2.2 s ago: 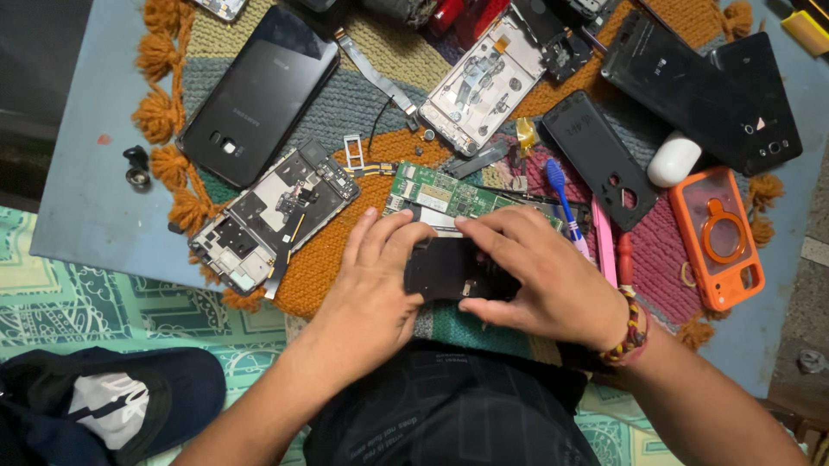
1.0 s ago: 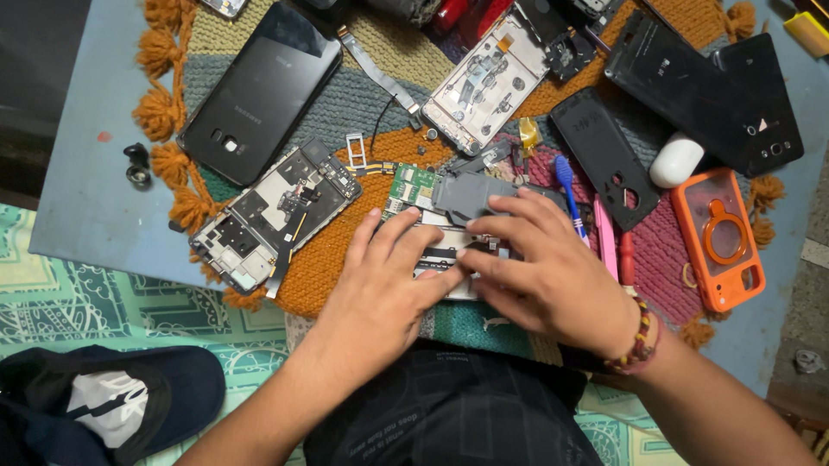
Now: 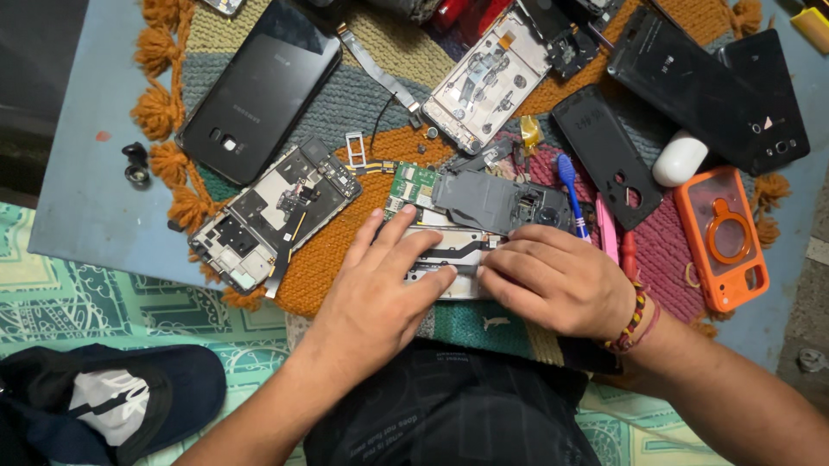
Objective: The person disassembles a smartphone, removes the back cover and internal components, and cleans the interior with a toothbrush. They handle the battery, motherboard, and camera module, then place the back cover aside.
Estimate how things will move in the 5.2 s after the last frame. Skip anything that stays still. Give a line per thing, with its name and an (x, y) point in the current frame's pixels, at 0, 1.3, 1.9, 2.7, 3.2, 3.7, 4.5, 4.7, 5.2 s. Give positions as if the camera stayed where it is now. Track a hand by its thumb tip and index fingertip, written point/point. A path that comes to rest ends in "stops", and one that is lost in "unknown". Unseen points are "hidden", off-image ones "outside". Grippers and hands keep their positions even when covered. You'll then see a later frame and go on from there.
black inner phone cover plate: (495, 203) (495, 203) (502, 199) (461, 260) (456, 261) (474, 261) stops
left hand: (432, 291)/(449, 273) (438, 313)/(467, 266) (437, 297)/(462, 253) (441, 312)/(428, 222) (449, 311)/(450, 253) (465, 301)/(470, 249) (466, 300)/(472, 251) (465, 301)/(473, 250) (463, 311)/(467, 254)
right hand: (506, 287)/(487, 265) (529, 290)/(506, 260) (527, 258)/(529, 186) (495, 300)/(500, 216) (509, 305)/(546, 194) (512, 307)/(547, 196) (511, 305)/(522, 248) (512, 306)/(520, 250) (510, 292)/(518, 254)

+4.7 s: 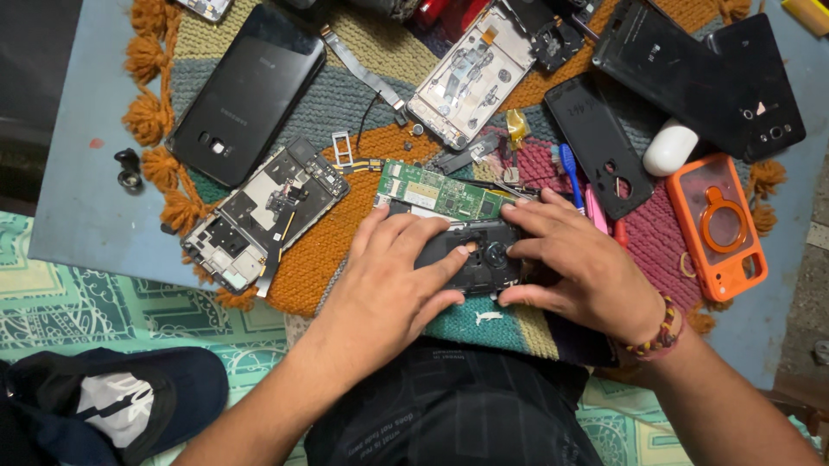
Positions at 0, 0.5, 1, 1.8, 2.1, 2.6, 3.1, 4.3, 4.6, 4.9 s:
dark blue Motorola back cover: (598, 145) (598, 145) (598, 145) (619, 137) (596, 151) (504, 222) (466, 267) (457, 262) stops
Motorola phone body: (453, 259) (449, 259) (442, 262) (440, 267) (435, 266) (422, 259) hidden hidden hidden hidden
left hand: (458, 301)/(465, 251) (457, 311)/(460, 255) (449, 316)/(482, 270) (443, 321)/(480, 273) (445, 311)/(476, 268) (469, 327)/(486, 298) (453, 320)/(455, 255) (442, 312)/(445, 248) stops
right hand: (506, 306)/(513, 251) (504, 292)/(511, 255) (528, 277)/(516, 251) (676, 175)/(677, 156) (667, 186)/(658, 169) (581, 224)/(568, 196) (541, 239)/(538, 204) (508, 303)/(502, 261) (514, 297)/(509, 257) (532, 206)/(526, 186)

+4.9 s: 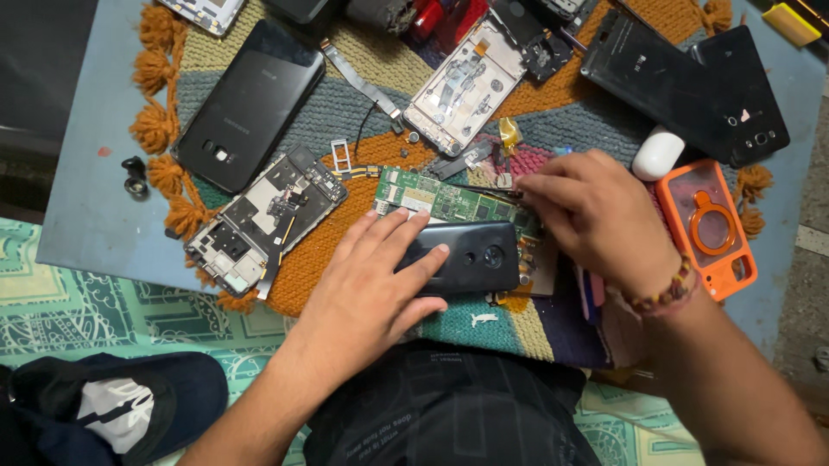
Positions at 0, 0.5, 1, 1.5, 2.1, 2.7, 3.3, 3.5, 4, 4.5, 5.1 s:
dark blue Motorola back cover: (453, 258) (438, 219) (421, 203) (440, 228) (449, 244) (484, 235) (468, 258) (465, 261) (469, 269) (476, 274) (479, 273)
small fingerprint sensor with flex cable: hidden hidden (526, 188) (507, 235) (518, 229) (531, 222) (490, 238) (488, 239) (492, 244) (498, 249) (502, 249)
left hand: (443, 308)/(443, 248) (431, 288)/(411, 212) (388, 257)/(407, 217) (433, 293)/(412, 220) (443, 310)/(431, 232) (442, 293)/(450, 222) (422, 262)/(478, 258) (420, 260)/(479, 275) (425, 262)/(481, 288) (437, 266)/(492, 284) (443, 273)/(493, 261)
right hand: (528, 201)/(521, 181) (526, 188)/(509, 171) (544, 185)/(532, 187) (527, 230)/(512, 222) (516, 247)/(502, 236) (532, 236)/(544, 224) (494, 256)/(495, 239) (495, 262)/(492, 243) (494, 261)/(500, 249) (497, 260)/(502, 251) (500, 261)/(510, 245)

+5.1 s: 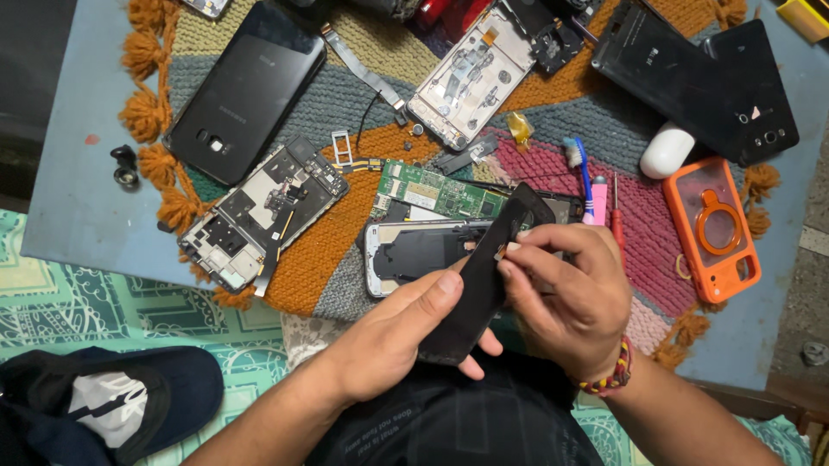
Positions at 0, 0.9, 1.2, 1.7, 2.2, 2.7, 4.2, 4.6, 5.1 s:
dark blue Motorola back cover: (484, 276) (489, 281) (493, 281) (498, 255) (498, 259) (515, 257) (474, 297) (506, 278) (453, 254)
left hand: (447, 275)/(497, 263) (456, 279)/(507, 267) (459, 282)/(508, 264) (507, 333)/(493, 239) (502, 336)/(475, 230) (489, 326)/(507, 258) (448, 273)/(501, 306) (477, 342)/(498, 280) (437, 307)/(450, 229)
right hand: (504, 263)/(515, 247) (502, 267)/(515, 263) (507, 264)/(525, 258) (578, 263)/(524, 243) (536, 258)/(512, 257) (512, 278)/(535, 245) (520, 292)/(504, 272) (569, 282)/(547, 269) (578, 257)/(571, 240)

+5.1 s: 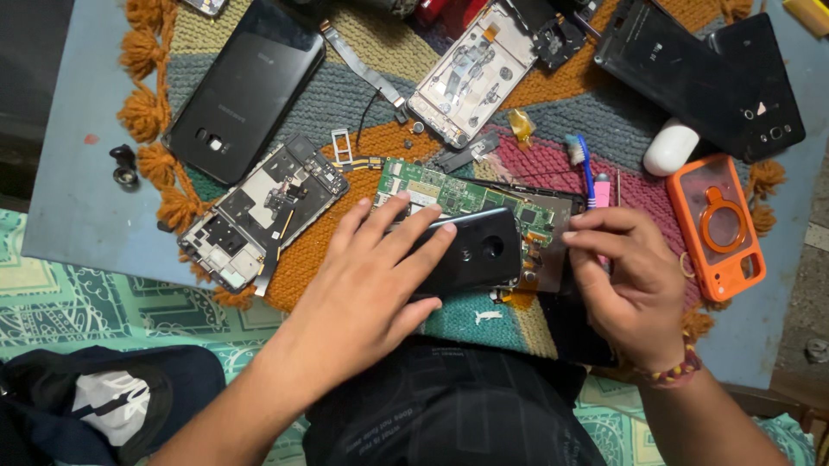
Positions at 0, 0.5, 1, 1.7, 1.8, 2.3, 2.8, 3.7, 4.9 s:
dark blue Motorola back cover: (453, 254) (458, 254) (456, 251) (455, 252) (455, 252) (452, 251) (469, 261) (507, 289) (246, 85)
Motorola phone body: hidden hidden hidden hidden hidden (452, 258) (469, 255) (505, 263) hidden
left hand: (437, 307)/(450, 229) (433, 303)/(463, 243) (440, 300)/(468, 250) (446, 302)/(467, 254) (443, 299)/(467, 251) (440, 290)/(435, 201) (444, 284)/(450, 220) (503, 348)/(525, 260) (344, 168)/(326, 94)
right hand: (581, 256)/(574, 239) (512, 302)/(514, 266) (502, 297)/(511, 246) (503, 295)/(500, 238) (500, 293)/(500, 237) (495, 280)/(492, 214) (526, 268)/(517, 238) (542, 263)/(520, 253) (506, 296)/(513, 245)

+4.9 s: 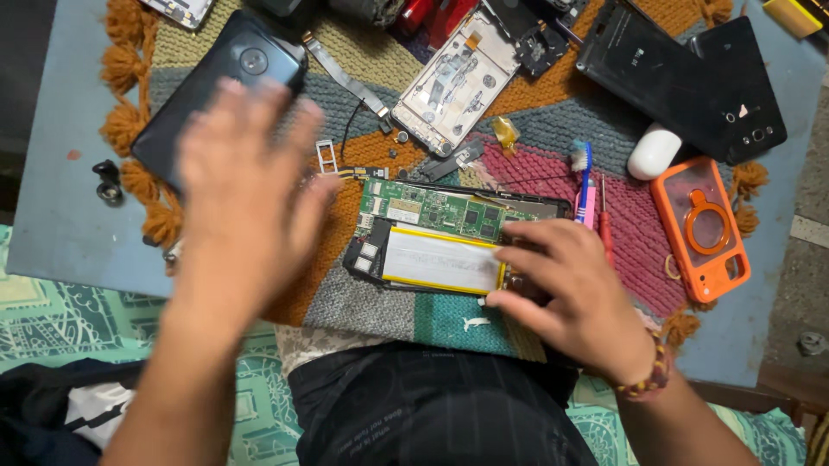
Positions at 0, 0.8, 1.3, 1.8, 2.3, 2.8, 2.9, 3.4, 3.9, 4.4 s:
silver phone chassis: (457, 83) (457, 83) (450, 92) (468, 170) (459, 228) (454, 240) (451, 240) (445, 229) (462, 258) (459, 242)
black motherboard shield with flap: (528, 36) (528, 36) (528, 36) (528, 108) (530, 185) (534, 199) (555, 200) (587, 142) (570, 161) (578, 171)
left hand: (330, 182)/(310, 110) (425, 297)/(420, 243) (425, 300)/(420, 245) (420, 280)/(400, 226) (403, 252)/(393, 212) (388, 258)/(382, 215) (385, 256)/(378, 213) (362, 251)/(393, 232) (396, 276)/(410, 231) (394, 259)/(374, 210)
right hand: (496, 305)/(501, 253) (506, 277)/(502, 242) (468, 169)/(457, 144) (484, 227)/(475, 204) (550, 220)/(521, 161) (562, 228)/(542, 161) (586, 214)/(576, 168) (636, 147)/(621, 135) (606, 184)/(596, 170) (615, 192)/(602, 177)

